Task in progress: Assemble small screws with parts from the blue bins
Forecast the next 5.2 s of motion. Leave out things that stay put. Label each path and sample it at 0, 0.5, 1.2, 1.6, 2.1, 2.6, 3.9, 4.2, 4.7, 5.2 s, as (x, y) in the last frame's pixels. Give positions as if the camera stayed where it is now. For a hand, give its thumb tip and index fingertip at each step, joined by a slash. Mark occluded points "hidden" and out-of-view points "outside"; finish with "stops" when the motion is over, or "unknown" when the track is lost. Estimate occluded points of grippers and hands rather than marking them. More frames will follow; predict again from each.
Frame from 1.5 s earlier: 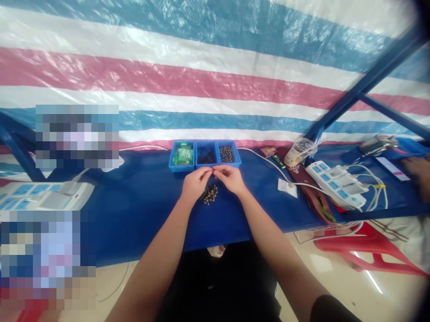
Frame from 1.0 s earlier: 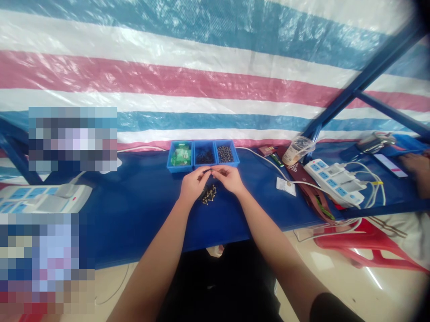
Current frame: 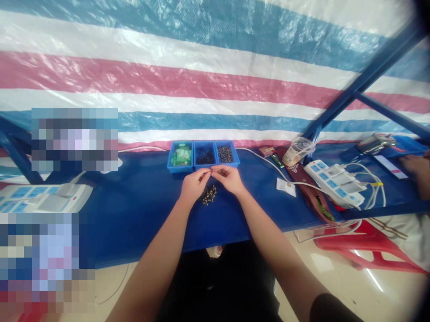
right hand: (212, 175)/(212, 170) (212, 176)/(212, 171) (212, 175)/(209, 170) (214, 172)/(213, 171) (218, 168)/(217, 167) (219, 178)/(215, 177) (215, 174)/(215, 169) stops

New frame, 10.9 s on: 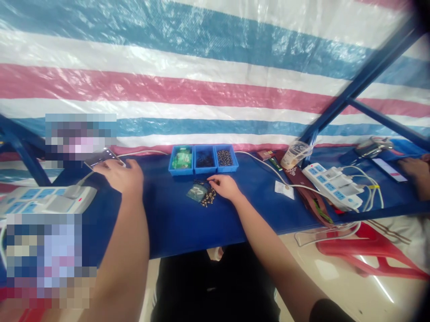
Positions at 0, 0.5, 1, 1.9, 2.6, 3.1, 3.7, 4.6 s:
left hand: (133, 160)/(126, 163) (149, 163)/(144, 160) (201, 172)/(201, 171) (151, 161)/(145, 155) (208, 178)/(209, 176) stops
right hand: (212, 182)/(208, 180) (208, 183)/(206, 180) (212, 183)/(210, 184) (214, 180)/(213, 180) (213, 176)/(210, 174) stops

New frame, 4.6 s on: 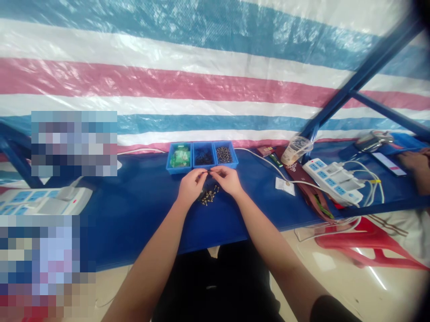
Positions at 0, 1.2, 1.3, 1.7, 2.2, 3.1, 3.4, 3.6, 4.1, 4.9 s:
right hand: (212, 174)/(211, 170) (211, 175)/(210, 172) (211, 175)/(210, 172) (210, 175)/(209, 174) (211, 175)/(212, 174) (211, 175)/(210, 172) (211, 173)/(211, 172) (211, 173)/(211, 173) (213, 165)/(211, 161) (211, 176)/(208, 175)

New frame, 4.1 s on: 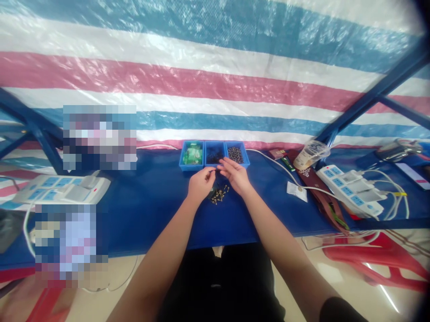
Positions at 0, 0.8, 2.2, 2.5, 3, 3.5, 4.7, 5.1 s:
right hand: (225, 164)/(224, 161) (222, 175)/(219, 174) (225, 171)/(223, 171) (225, 170)/(223, 172) (225, 170)/(223, 172) (224, 171)/(222, 171) (224, 171)/(222, 173) (221, 174)/(219, 172)

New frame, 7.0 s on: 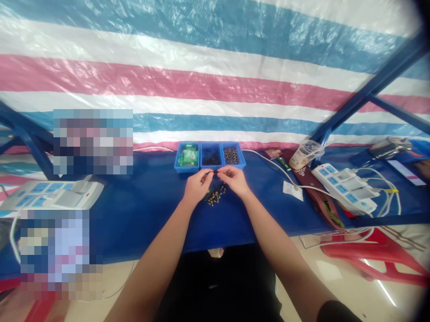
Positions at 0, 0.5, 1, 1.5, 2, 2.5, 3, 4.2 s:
right hand: (218, 175)/(219, 173) (220, 170)/(220, 159) (220, 179)/(221, 178) (221, 165)/(218, 163) (217, 177)/(215, 174) (219, 178)/(218, 178) (219, 179)/(218, 180) (220, 175)/(219, 172)

